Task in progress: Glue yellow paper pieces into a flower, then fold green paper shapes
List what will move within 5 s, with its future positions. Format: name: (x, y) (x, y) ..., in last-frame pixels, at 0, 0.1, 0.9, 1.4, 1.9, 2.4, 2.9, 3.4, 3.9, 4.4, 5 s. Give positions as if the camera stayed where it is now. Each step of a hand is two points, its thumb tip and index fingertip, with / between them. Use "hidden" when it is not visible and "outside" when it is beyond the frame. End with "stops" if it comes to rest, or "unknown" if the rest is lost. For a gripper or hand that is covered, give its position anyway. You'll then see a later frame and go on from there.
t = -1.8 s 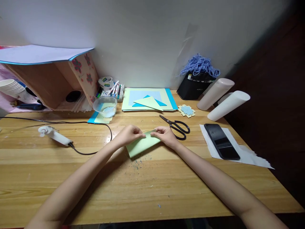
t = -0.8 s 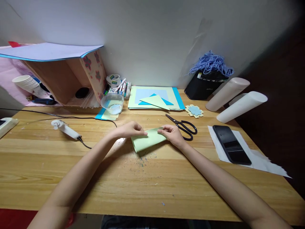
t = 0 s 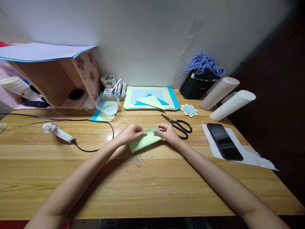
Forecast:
folded light green paper: (146, 139) (145, 138) (149, 133) (149, 133) (150, 134) (150, 131) (150, 128) (150, 128) (151, 126) (152, 125) (151, 122)
left hand: (147, 133)/(141, 139) (146, 131)/(141, 137) (150, 130)/(146, 136) (149, 130)/(143, 137) (150, 131)/(143, 138) (149, 128)/(145, 135) (149, 131)/(147, 138) (149, 132)/(145, 139) (150, 134)/(150, 138) (150, 134)/(149, 138) (150, 131)/(148, 134)
right hand: (154, 132)/(153, 131) (154, 132)/(151, 130) (153, 129)/(153, 129) (156, 126)/(156, 128) (161, 122)/(159, 126) (153, 130)/(152, 132) (153, 129)/(151, 132) (151, 133)/(150, 134) (152, 132)/(150, 135) (151, 136)/(150, 134) (151, 138)/(150, 135)

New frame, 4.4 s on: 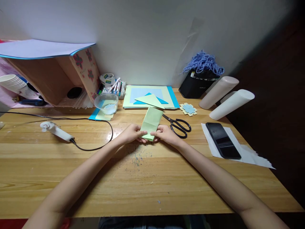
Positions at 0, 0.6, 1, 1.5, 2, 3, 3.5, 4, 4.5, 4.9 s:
left hand: (149, 133)/(148, 137) (149, 130)/(147, 133) (143, 130)/(140, 132) (150, 130)/(149, 130) (150, 130)/(150, 132) (148, 128)/(146, 135) (149, 130)/(147, 132) (150, 132)/(149, 132) (142, 128)/(140, 130) (140, 126)/(139, 126)
right hand: (150, 135)/(150, 133) (151, 137)/(149, 133) (155, 125)/(156, 128) (154, 127)/(155, 128) (152, 130)/(151, 132) (159, 122)/(159, 123) (155, 126)/(158, 124) (152, 130)/(153, 128) (154, 127)/(155, 126) (157, 124)/(159, 124)

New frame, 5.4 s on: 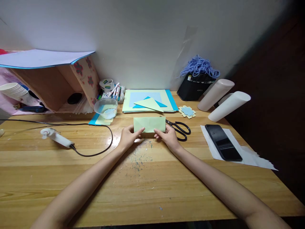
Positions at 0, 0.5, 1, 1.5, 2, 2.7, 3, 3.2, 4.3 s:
folded light green paper: (150, 125) (152, 126) (147, 123) (150, 128) (145, 128) (149, 132) (146, 126) (144, 127) (133, 126)
left hand: (143, 128)/(141, 133) (149, 134)/(148, 137) (145, 131)/(142, 135) (146, 134)/(142, 138) (138, 126)/(138, 130) (140, 127)/(143, 128) (151, 140)/(150, 137) (144, 131)/(145, 131) (140, 127)/(143, 136)
right hand: (156, 130)/(157, 129) (151, 135)/(150, 136) (158, 127)/(159, 129) (164, 120)/(161, 117) (153, 134)/(155, 133) (157, 128)/(156, 127) (155, 130)/(154, 129) (153, 131)/(151, 131) (168, 127)/(170, 130)

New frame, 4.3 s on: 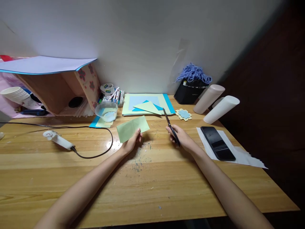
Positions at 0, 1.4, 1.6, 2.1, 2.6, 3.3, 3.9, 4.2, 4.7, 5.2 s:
black scissors: (171, 128) (155, 142) stops
right hand: (166, 129)/(168, 132) (157, 137)/(152, 148) (157, 137)/(152, 148) (153, 140)/(152, 148) (152, 142)/(153, 148) (155, 139)/(152, 147) (152, 141)/(152, 147) stops

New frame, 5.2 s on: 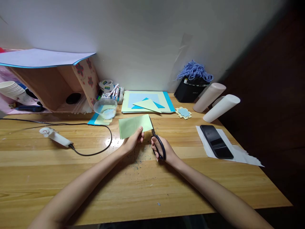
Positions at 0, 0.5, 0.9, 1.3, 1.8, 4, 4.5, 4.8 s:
folded light green paper: (135, 127) (136, 126) (137, 127) (137, 127) (147, 145) (135, 128) (136, 127) (137, 131)
black scissors: (155, 138) (156, 138) (157, 138) (156, 137) (167, 130) (160, 137) (159, 135) (163, 133)
left hand: (142, 127)/(143, 140) (143, 127)/(143, 140) (143, 128)/(144, 140) (143, 128)/(144, 140) (146, 151)/(146, 151) (144, 129)/(142, 136) (143, 127)/(140, 140) (152, 134)/(152, 143)
right hand: (152, 138)/(152, 143) (154, 136)/(150, 144) (154, 135)/(151, 143) (154, 137)/(152, 143) (159, 130)/(158, 134) (159, 129)/(152, 140) (155, 133)/(152, 139) (155, 135)/(156, 136)

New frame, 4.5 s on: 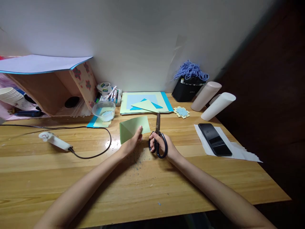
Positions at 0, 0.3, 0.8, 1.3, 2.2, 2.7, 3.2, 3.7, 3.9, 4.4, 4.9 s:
folded light green paper: (134, 128) (135, 133) (129, 127) (112, 114) (114, 116) (114, 116) (114, 116) (115, 117) stops
black scissors: (158, 135) (162, 133) (155, 138) (137, 134) (137, 134) (138, 133) (138, 133) stops
left hand: (142, 128)/(139, 141) (150, 135)/(151, 144) (144, 129)/(144, 135) (129, 116)/(129, 119) (130, 118)/(130, 122) (131, 118)/(131, 122) (131, 118)/(131, 123) (132, 119)/(132, 124) stops
right hand: (153, 133)/(150, 139) (153, 135)/(154, 136) (153, 132)/(147, 141) (136, 128)/(130, 138) (135, 128)/(132, 140) (134, 130)/(133, 140) (134, 131)/(134, 140) (134, 130)/(135, 139) (133, 131)/(135, 139) (135, 130)/(135, 139) (135, 128)/(135, 138)

